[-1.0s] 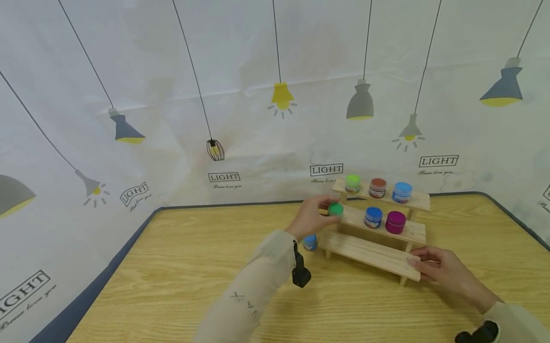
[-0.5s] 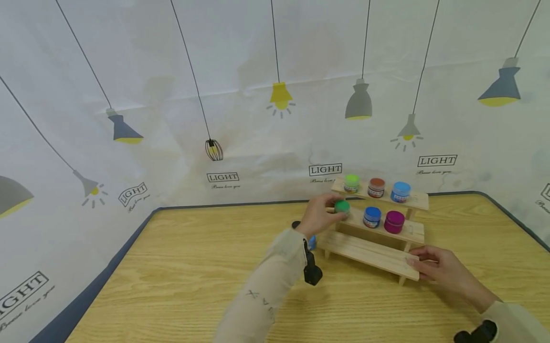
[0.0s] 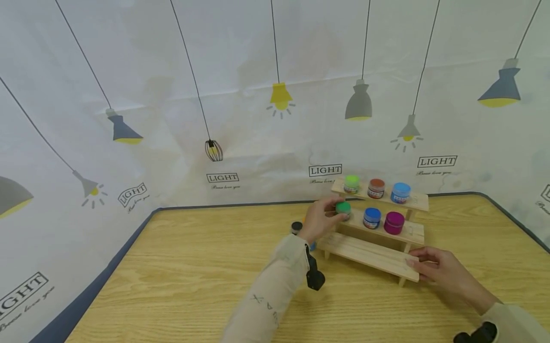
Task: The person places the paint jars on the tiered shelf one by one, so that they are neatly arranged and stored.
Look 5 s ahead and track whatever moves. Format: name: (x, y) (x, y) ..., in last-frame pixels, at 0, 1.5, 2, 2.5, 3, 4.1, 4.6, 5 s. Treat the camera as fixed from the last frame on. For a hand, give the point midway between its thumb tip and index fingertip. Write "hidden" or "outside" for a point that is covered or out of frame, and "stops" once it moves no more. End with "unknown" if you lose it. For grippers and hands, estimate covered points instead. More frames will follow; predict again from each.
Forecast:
black paint jar: (297, 229) (297, 229) (297, 229) (297, 229) (297, 229) (297, 230) (293, 233) (290, 238)
left hand: (344, 205) (333, 212) (307, 220) (298, 220) (299, 222) (300, 224) (296, 227) (293, 232)

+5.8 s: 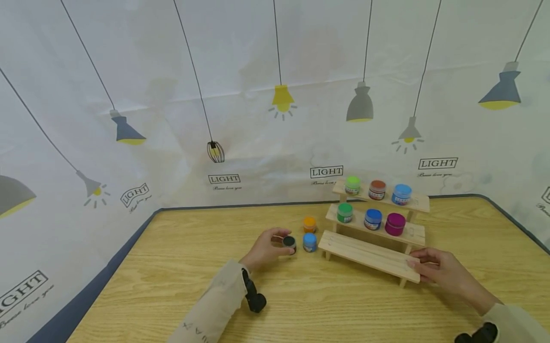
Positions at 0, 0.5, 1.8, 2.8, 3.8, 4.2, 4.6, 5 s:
black paint jar: (290, 245) (289, 245) (346, 249) (386, 257) stops
left hand: (293, 237) (292, 238) (347, 244) (387, 252) (388, 253) (367, 246) (341, 243) (319, 237)

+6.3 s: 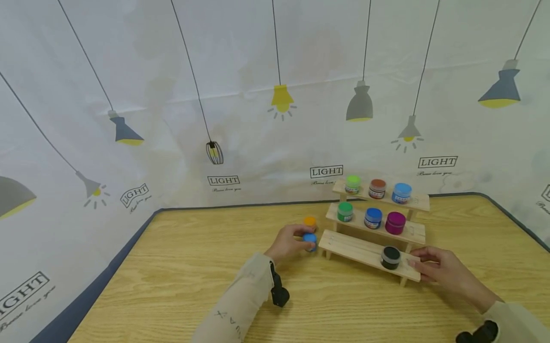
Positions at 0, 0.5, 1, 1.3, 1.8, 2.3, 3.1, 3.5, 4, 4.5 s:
light blue paint jar: (309, 242) (308, 244) (305, 254) (305, 255) (307, 256) (307, 256) (326, 259) (341, 258) (358, 250) (366, 249)
left hand: (314, 235) (312, 239) (309, 248) (309, 249) (311, 250) (310, 251) (328, 254) (344, 254) (358, 246) (366, 243)

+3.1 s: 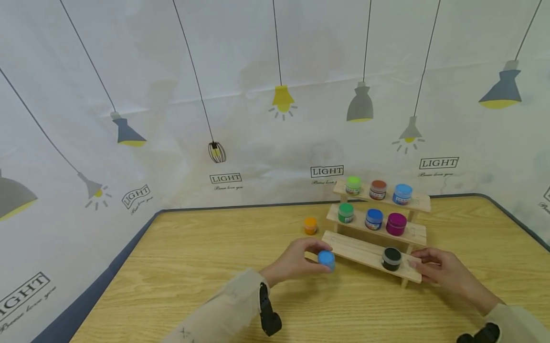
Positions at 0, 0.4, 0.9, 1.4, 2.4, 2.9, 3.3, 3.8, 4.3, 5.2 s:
light blue paint jar: (327, 260) (342, 259) (359, 252) (367, 250) stops
left hand: (329, 255) (345, 255) (359, 247) (367, 244) (368, 244) (367, 244) (353, 242) (323, 239) (306, 223) (313, 218)

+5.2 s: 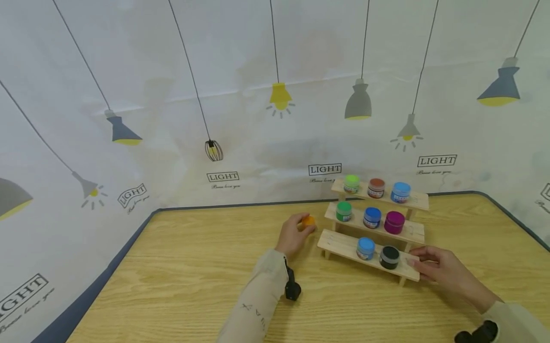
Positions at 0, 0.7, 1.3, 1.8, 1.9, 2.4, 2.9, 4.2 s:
orange paint jar: (308, 223) (307, 226) (306, 236) (305, 244) stops
left hand: (311, 217) (310, 221) (310, 231) (309, 238) stops

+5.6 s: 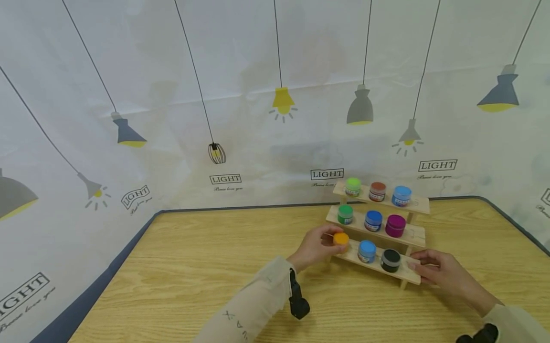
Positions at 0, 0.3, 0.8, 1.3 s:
left hand: (342, 237) (342, 236) (341, 237) (326, 228)

